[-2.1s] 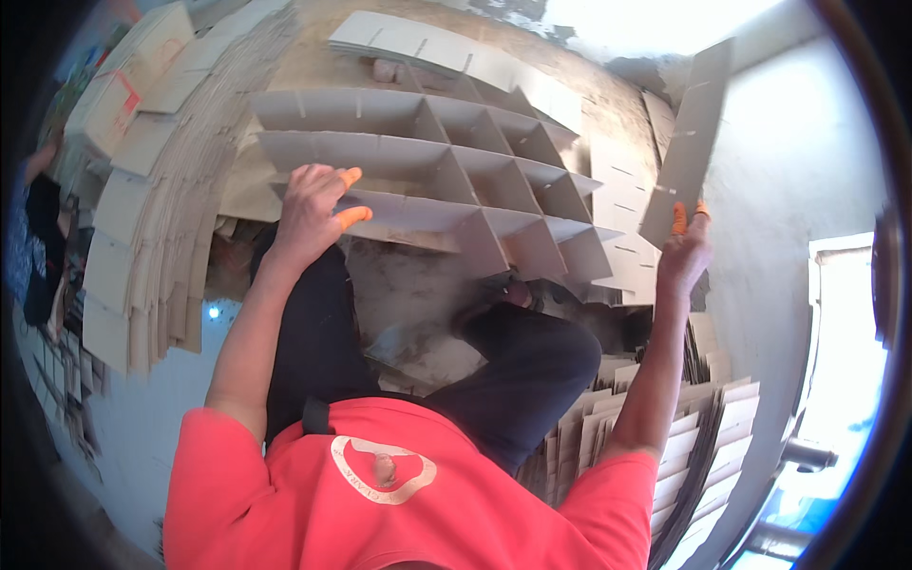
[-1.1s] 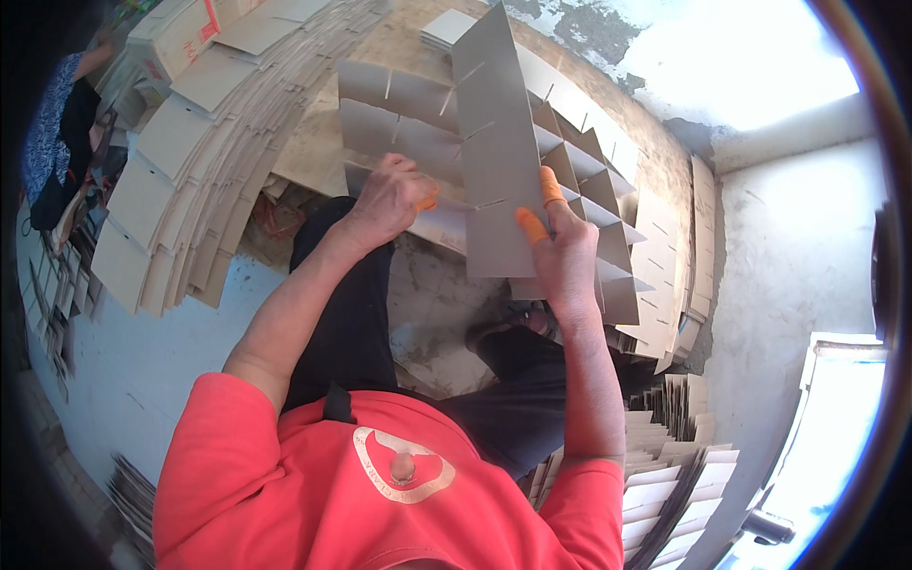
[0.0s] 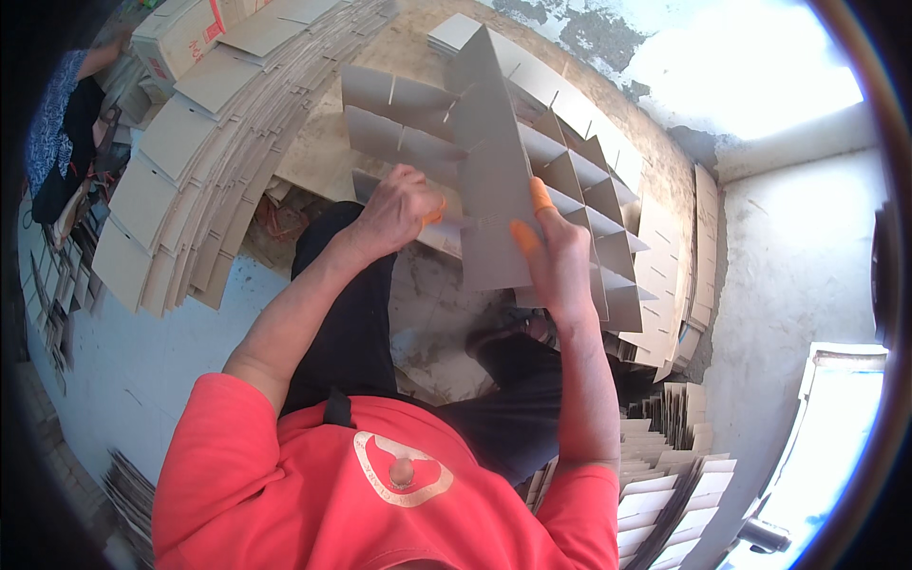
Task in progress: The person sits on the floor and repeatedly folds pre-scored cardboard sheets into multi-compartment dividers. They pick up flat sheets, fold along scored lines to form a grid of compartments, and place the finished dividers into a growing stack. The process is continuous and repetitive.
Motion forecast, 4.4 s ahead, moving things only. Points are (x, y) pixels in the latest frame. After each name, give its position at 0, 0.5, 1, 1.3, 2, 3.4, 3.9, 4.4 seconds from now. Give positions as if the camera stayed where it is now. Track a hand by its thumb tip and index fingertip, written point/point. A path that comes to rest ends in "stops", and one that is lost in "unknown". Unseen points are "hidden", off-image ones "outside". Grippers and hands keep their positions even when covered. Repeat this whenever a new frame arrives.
cardboard divider grid: (456, 165) (507, 185) (528, 202) (530, 202) (500, 191) (488, 183) (499, 170) (498, 189)
short slotted cardboard strip: (493, 164) (476, 165) (477, 193) (470, 191) (472, 189) (472, 177) (473, 170) hidden
short slotted cardboard strip: (658, 282) (658, 282) (658, 282) (657, 273) (666, 208) (408, 142) (413, 149) hidden
left hand: (437, 215)/(435, 211) (439, 211)/(440, 203) (436, 220)/(443, 199) (430, 213)/(439, 194) (389, 199)/(391, 157) (399, 192)/(399, 181) (425, 220)/(444, 139) (449, 160)/(467, 139)
right hand: (519, 228)/(527, 210) (504, 227)/(504, 188) (665, 302)/(696, 296) (599, 332)/(641, 304) (659, 273)/(703, 235) (433, 239)/(437, 186) (526, 162)/(589, 131) (519, 212)/(525, 178)

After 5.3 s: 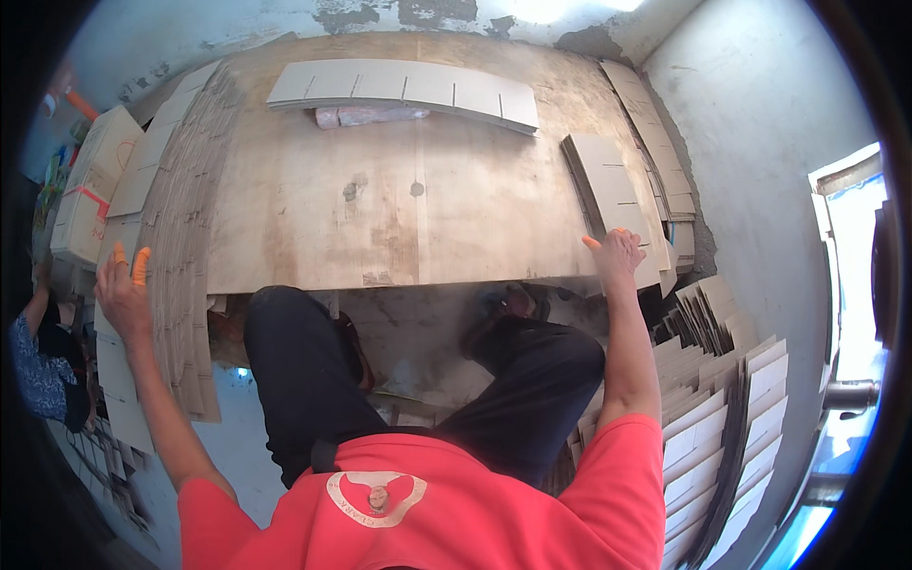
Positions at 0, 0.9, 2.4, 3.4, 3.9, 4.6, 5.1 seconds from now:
short slotted cardboard strip: (613, 199) (612, 186) (599, 140) (584, 137) (575, 139) (577, 130) (580, 132)
long slotted cardboard strip: (406, 83) (407, 79) (405, 144) (429, 199) (426, 191) (429, 201) (424, 218)
long slotted cardboard strip: hidden hidden (411, 83) (411, 83) (412, 83) (421, 122) (426, 155)
left hand: (133, 265)/(118, 247) (438, 128)/(435, 95) (471, 168)/(481, 157) (494, 146)/(482, 113) (475, 106)/(467, 105) (490, 138)/(502, 127) (516, 201)/(523, 174)
right hand: (587, 242)/(611, 240) (614, 231)/(626, 238) (576, 167)/(567, 176) (557, 164)/(549, 175) (549, 164)/(543, 174) (544, 161)/(540, 175) (572, 158)/(577, 160)

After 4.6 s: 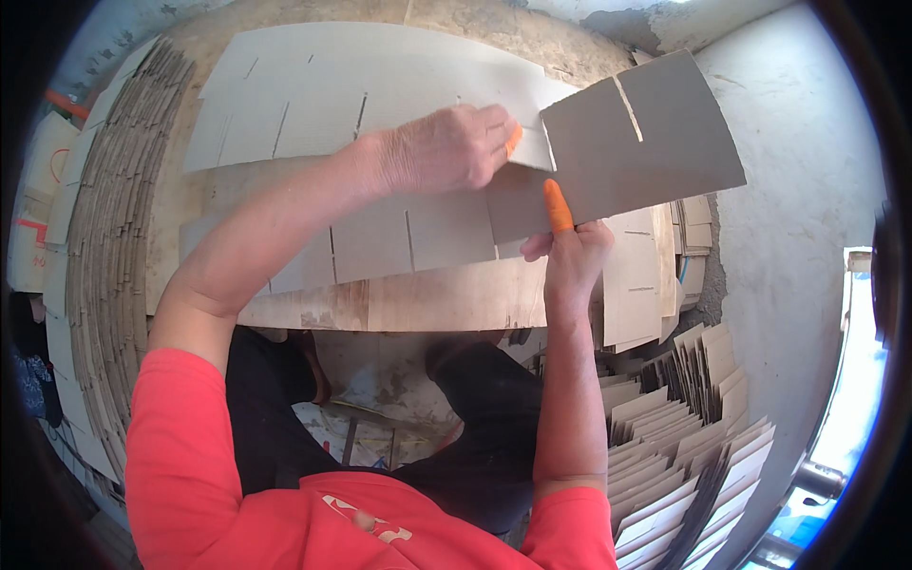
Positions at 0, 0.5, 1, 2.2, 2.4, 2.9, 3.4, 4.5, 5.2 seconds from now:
short slotted cardboard strip: (606, 150) (612, 157) (614, 163) (597, 83) (513, 140) (518, 249) stops
long slotted cardboard strip: (378, 239) (360, 279) (374, 268) (364, 321) (414, 309) (371, 322) (371, 322) (358, 321) (348, 313)
long slotted cardboard strip: (370, 121) (364, 188) (404, 196) (389, 277) (395, 246) (374, 234) (389, 230) (340, 210) (340, 210)
long slotted cardboard strip: (378, 50) (378, 50) (378, 59) (326, 137) (303, 119) (320, 171) (297, 169) stops
short slotted cardboard strip: (631, 282) (631, 282) (631, 282) (631, 282) (631, 282) (631, 282) (633, 232) (482, 283) (440, 242)
left hand: (479, 142)/(498, 128) (502, 250)/(517, 213) (449, 95)/(451, 94) (471, 142)/(498, 118) (396, 124)/(401, 100) (361, 157)/(352, 126) (383, 244)/(372, 212) (346, 315)/(341, 302) (320, 154)/(315, 140)
right hand: (552, 189)/(543, 205) (594, 198)/(600, 201) (601, 203)/(601, 213) (568, 202)/(562, 198) (515, 148)/(501, 149) (611, 196)/(629, 189) (615, 293)/(627, 297) (580, 334)/(592, 259) (535, 329)/(542, 260)

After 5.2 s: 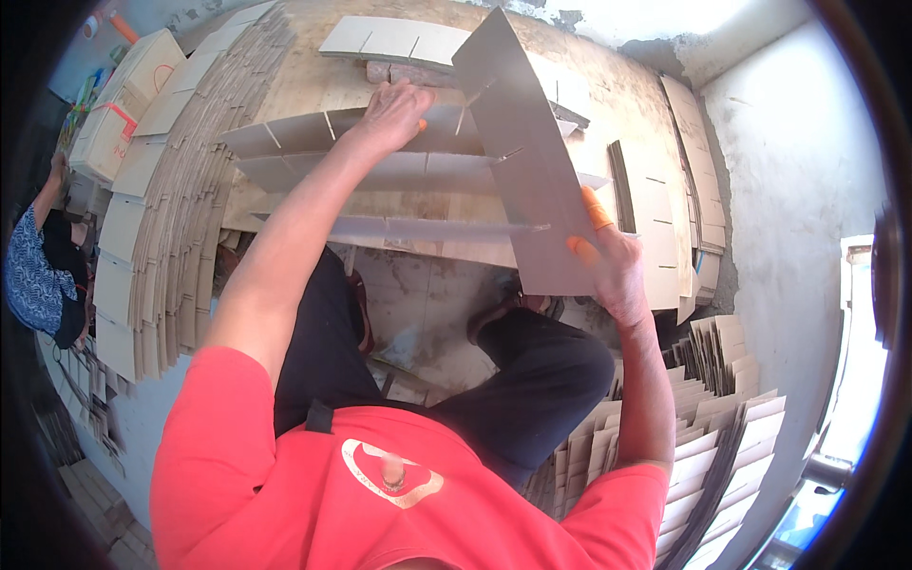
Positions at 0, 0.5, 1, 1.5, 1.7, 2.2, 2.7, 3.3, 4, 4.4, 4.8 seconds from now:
long slotted cardboard strip: (428, 232) (428, 232) (428, 232) (450, 226) (455, 223) (441, 230) stops
long slotted cardboard strip: (399, 125) (405, 123) (412, 116) (406, 114) (406, 114) (415, 119) (414, 118) (417, 120) (407, 114) stops
short slotted cardboard strip: (527, 157) (513, 161) (521, 159) (514, 162) (509, 159) (511, 163) (505, 164) (511, 188) stops
short slotted cardboard strip: (651, 221) (651, 221) (651, 221) (651, 221) (651, 221) (651, 221) (651, 221) (651, 221) (678, 207) (655, 226) (705, 176)
left hand: (424, 113)/(422, 102) (418, 113)/(422, 109) (462, 158)/(457, 129) (449, 217)/(449, 216) (454, 221)/(450, 214) (437, 107)/(440, 100) (433, 106)/(441, 99) (452, 117)/(481, 96) (405, 211)/(411, 169) (395, 228)/(396, 184) (395, 224)/(398, 204)
right hand: (582, 245)/(588, 188) (559, 240)/(555, 185) (565, 233)/(559, 182) (554, 250)/(557, 184) (557, 248)/(559, 183) (553, 264)/(552, 198) (549, 252)/(550, 190) (644, 252)/(664, 256) (663, 269)/(665, 269) (642, 274)/(653, 269) (718, 235)/(726, 208)

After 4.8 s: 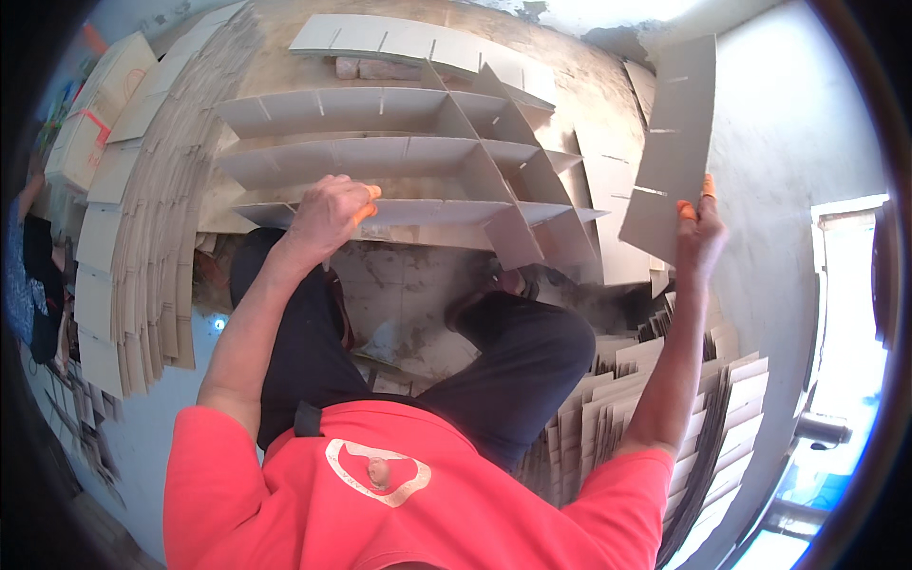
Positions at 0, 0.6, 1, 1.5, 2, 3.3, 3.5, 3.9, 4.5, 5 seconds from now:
short slotted cardboard strip: (539, 171) (519, 127) (506, 99) (506, 105) (538, 161) (539, 165) (536, 169) (530, 159) (521, 146) (526, 156)
long slotted cardboard strip: (413, 214) (410, 218) (410, 218) (406, 216) (410, 203) (412, 208) (406, 211) (385, 211) (376, 216) (378, 219)
long slotted cardboard strip: (399, 155) (381, 155) (380, 154) (379, 152) (382, 142) (395, 150) (391, 149) (373, 146) (353, 143) (355, 144)
long slotted cardboard strip: (382, 108) (362, 107) (360, 107) (362, 105) (370, 92) (380, 106) (382, 104) (354, 101) (326, 100) (326, 101)
short slotted cardboard strip: (482, 171) hidden hidden hidden (483, 140) (488, 164) (489, 168) (479, 145) (463, 113) (477, 130)
short slotted cardboard strip: (673, 150) (444, 121) (426, 125) (416, 128) (403, 134) (428, 168) (422, 168) (417, 150) (411, 124) (406, 104)
short slotted cardboard strip: (616, 199) (616, 199) (616, 199) (616, 199) (616, 199) (640, 177) (663, 173) (414, 111) (356, 132) (350, 138)
left hand: (373, 213)/(376, 193) (392, 216)/(394, 198) (392, 209)/(390, 206) (390, 206)/(389, 203) (395, 199)/(395, 195) (369, 214)/(364, 180) (357, 212)/(349, 176) (341, 204)/(338, 201) stops
right hand: (688, 209)/(694, 183) (537, 188)/(534, 134) (500, 185)/(500, 124) (486, 186)/(489, 124) (456, 197)/(443, 145) (633, 251)/(638, 243) (656, 233)/(677, 200) (487, 183)/(491, 99) (430, 182)/(413, 114) (411, 191)/(392, 139)

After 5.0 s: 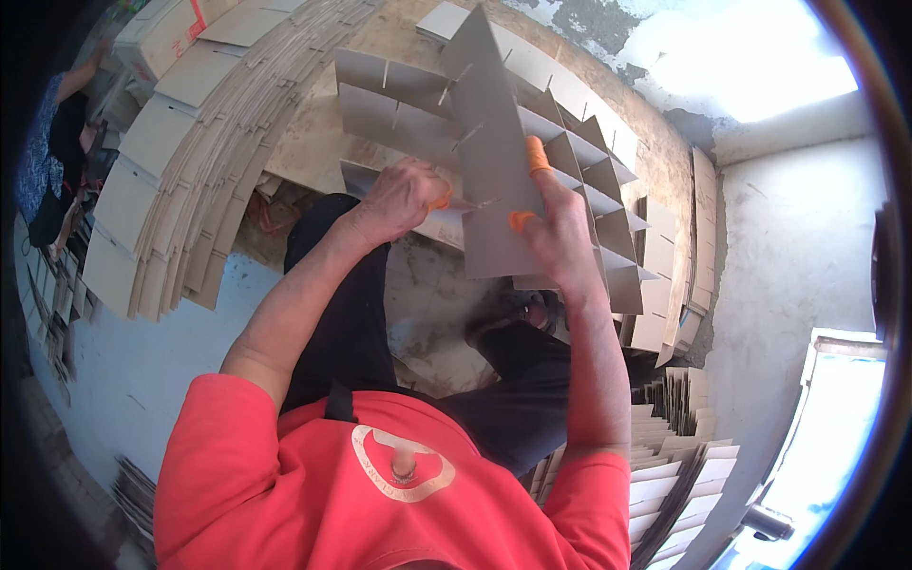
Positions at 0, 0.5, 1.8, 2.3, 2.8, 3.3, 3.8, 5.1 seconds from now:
short slotted cardboard strip: (606, 214) (621, 227) (620, 227) (625, 232) (608, 203) (604, 203) (602, 201) hidden
long slotted cardboard strip: (456, 224) (505, 220) (512, 229) (507, 227) (411, 209) (399, 207) (473, 211) hidden
long slotted cardboard strip: (449, 142) (514, 162) (519, 175) (514, 175) (405, 142) (385, 134) (469, 145) hidden
long slotted cardboard strip: (442, 93) (515, 118) (519, 129) (517, 127) (396, 89) (370, 82) (463, 89) hidden
short slotted cardboard strip: (577, 178) (580, 210) (581, 218) (584, 216) (579, 183) (567, 200) (561, 192) hidden
short slotted cardboard strip: (549, 140) (533, 186) (528, 199) (536, 204) (535, 119) (518, 138) (509, 170) hidden
short slotted cardboard strip: (492, 150) (507, 153) (519, 190) (516, 198) (483, 182) (449, 167) (417, 153) hidden
short slotted cardboard strip: (656, 274) (656, 274) (664, 276) (709, 250) (464, 118) (429, 123) (416, 123) hidden
left hand: (441, 196)/(435, 198) (436, 193)/(438, 187) (416, 203)/(426, 167) (389, 195)/(397, 147) (374, 188)/(379, 173) (380, 182)/(379, 176) (395, 182)/(395, 182) (474, 102)/(464, 99)
right hand: (525, 218)/(520, 164) (487, 213)/(490, 162) (642, 319)/(650, 325) (680, 304)/(688, 306) (501, 194)/(534, 128) (459, 181)/(468, 130) (421, 199)/(425, 172) (581, 182)/(594, 155)

